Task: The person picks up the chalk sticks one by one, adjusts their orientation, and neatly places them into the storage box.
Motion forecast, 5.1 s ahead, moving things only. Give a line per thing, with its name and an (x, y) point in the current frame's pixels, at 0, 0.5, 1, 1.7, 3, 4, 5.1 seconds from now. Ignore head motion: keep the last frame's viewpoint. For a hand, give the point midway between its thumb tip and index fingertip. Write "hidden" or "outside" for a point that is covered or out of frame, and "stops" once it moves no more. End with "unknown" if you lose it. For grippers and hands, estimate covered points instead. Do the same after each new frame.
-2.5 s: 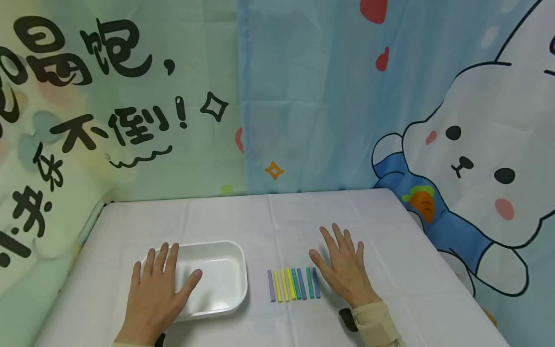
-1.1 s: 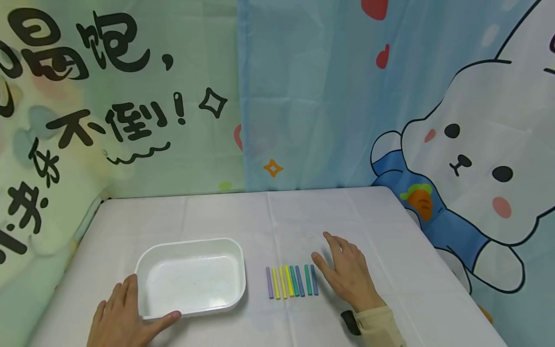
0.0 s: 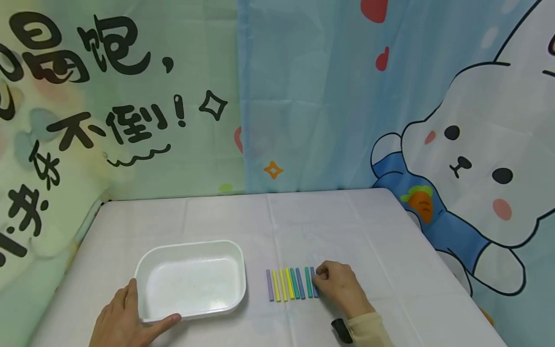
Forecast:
blue chalk stick: (314, 281) (313, 282) (313, 280) (273, 265) (185, 270) (176, 283) (178, 286)
right hand: (331, 268) (330, 272) (329, 270) (291, 253) (212, 259) (204, 272) (207, 274)

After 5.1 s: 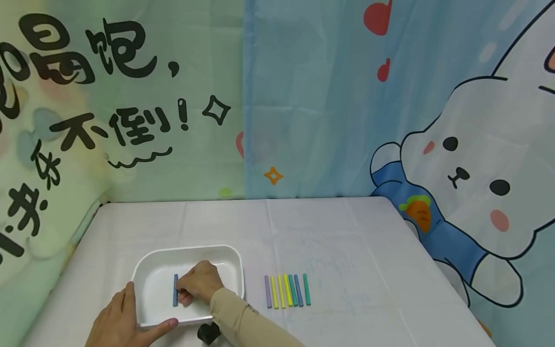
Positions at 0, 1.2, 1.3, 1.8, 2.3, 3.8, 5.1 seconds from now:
right hand: (206, 279) (218, 274) (221, 270) (238, 261) (257, 257) (320, 264) (323, 272)

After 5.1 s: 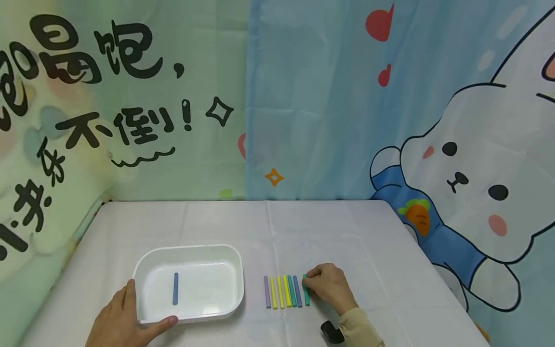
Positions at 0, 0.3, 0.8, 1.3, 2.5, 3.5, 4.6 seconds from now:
green chalk stick: (306, 290) (305, 288) (292, 283) (277, 279) (229, 272) (196, 277) (183, 284)
right hand: (322, 274) (321, 271) (308, 266) (294, 260) (251, 254) (220, 259) (208, 267)

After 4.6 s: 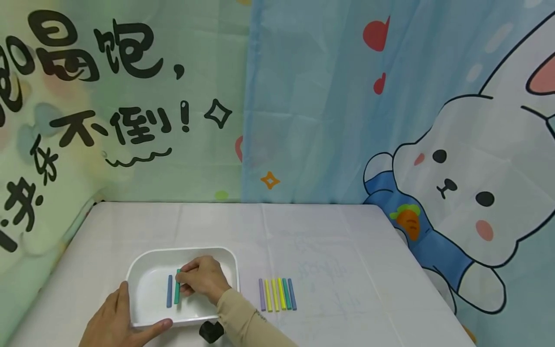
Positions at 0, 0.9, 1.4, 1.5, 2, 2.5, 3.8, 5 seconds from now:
right hand: (203, 269) (205, 272) (205, 273) (206, 273) (207, 272) (212, 269) (238, 260) (287, 260)

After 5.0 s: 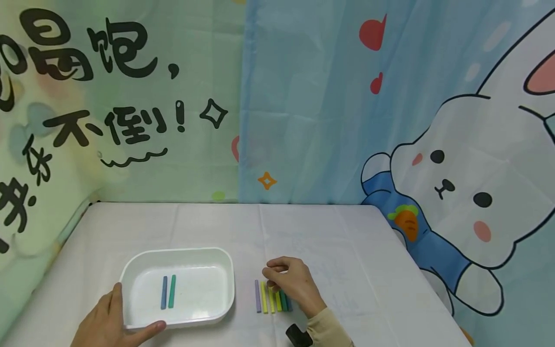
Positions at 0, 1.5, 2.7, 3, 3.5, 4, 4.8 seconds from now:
blue chalk stick: (289, 302) (288, 296) (287, 289) (282, 284) (270, 278) (248, 279) (215, 279)
right hand: (283, 261) (305, 278) (304, 269) (298, 264) (287, 258) (268, 258) (238, 259)

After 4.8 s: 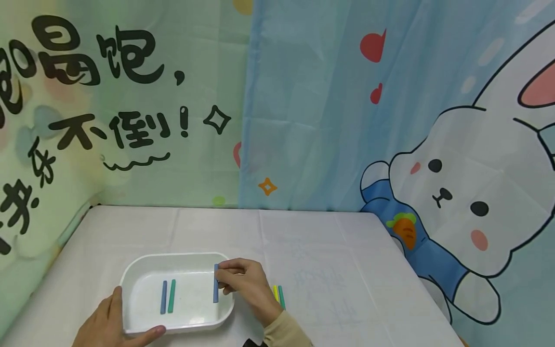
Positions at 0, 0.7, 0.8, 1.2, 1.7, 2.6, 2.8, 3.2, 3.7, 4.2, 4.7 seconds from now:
blue chalk stick: (216, 283) (197, 285) (194, 284) (186, 284) (182, 286) (180, 292) (180, 293) (181, 294) (176, 295) stops
right hand: (238, 263) (221, 265) (218, 265) (211, 266) (207, 267) (206, 274) (206, 276) (208, 276) (208, 278) (208, 276) (211, 273)

